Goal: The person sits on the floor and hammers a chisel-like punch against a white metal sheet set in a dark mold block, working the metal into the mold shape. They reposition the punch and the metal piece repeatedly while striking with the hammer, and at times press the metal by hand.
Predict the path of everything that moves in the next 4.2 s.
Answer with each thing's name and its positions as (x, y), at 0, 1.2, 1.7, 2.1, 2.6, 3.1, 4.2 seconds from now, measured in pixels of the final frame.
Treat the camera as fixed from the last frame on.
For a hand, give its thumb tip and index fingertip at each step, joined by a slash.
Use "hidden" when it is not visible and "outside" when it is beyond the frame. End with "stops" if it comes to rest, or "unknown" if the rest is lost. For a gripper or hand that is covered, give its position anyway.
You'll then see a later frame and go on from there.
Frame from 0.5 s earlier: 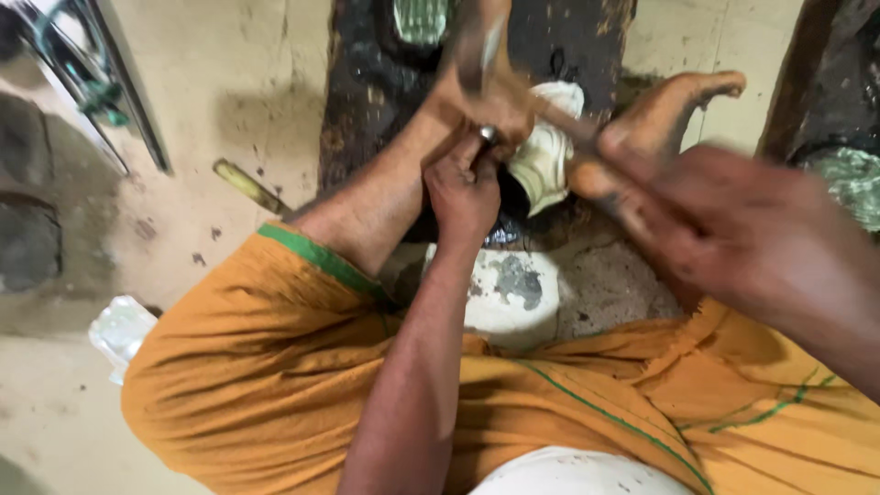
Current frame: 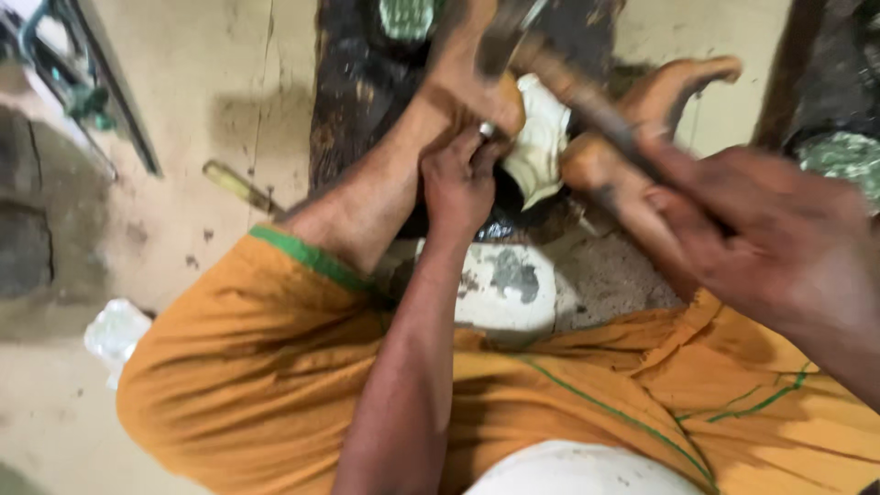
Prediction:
wooden-handled hammer: (584, 99) (638, 151) (611, 178) (661, 202) (688, 212) (655, 201) (640, 259)
small steel punch: (484, 135) (506, 141) (519, 150) (531, 157) (496, 139) (514, 150) (543, 186)
left hand: (491, 143)/(494, 134) (506, 152)/(518, 146) (511, 163)/(523, 153) (502, 175)/(529, 158) (504, 147)/(510, 142) (508, 157)/(512, 150) (516, 184)/(536, 179)
right hand: (652, 209)/(638, 150) (674, 246)/(677, 193) (668, 263)/(678, 224) (658, 282)/(673, 246) (664, 253)/(704, 199) (634, 249)/(660, 202) (610, 278)/(627, 257)

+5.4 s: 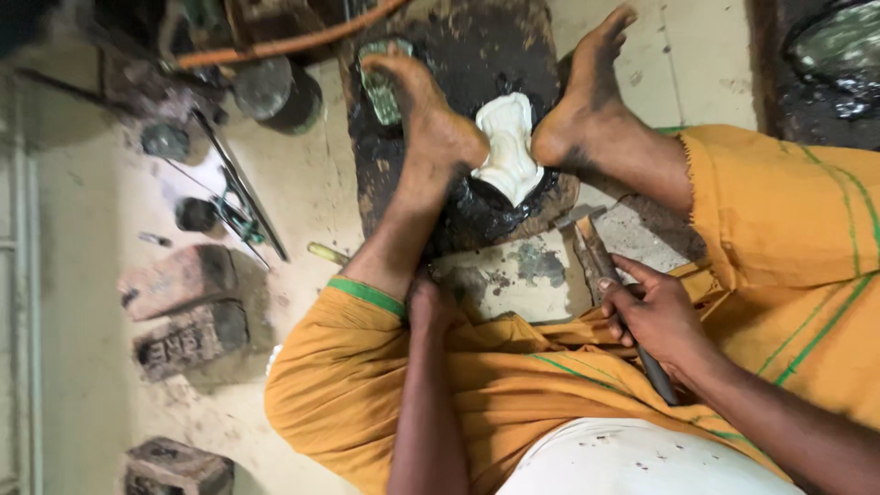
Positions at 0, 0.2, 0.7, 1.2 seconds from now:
wooden-handled hammer: (608, 282) (593, 267) (579, 267) (626, 199)
left hand: (497, 129)/(369, 53) (492, 117)/(383, 50) (475, 86)/(423, 51) (468, 262)/(461, 253)
right hand: (607, 282)/(606, 254) (591, 273)/(581, 261) (577, 275)/(572, 251) (618, 202)/(620, 176)

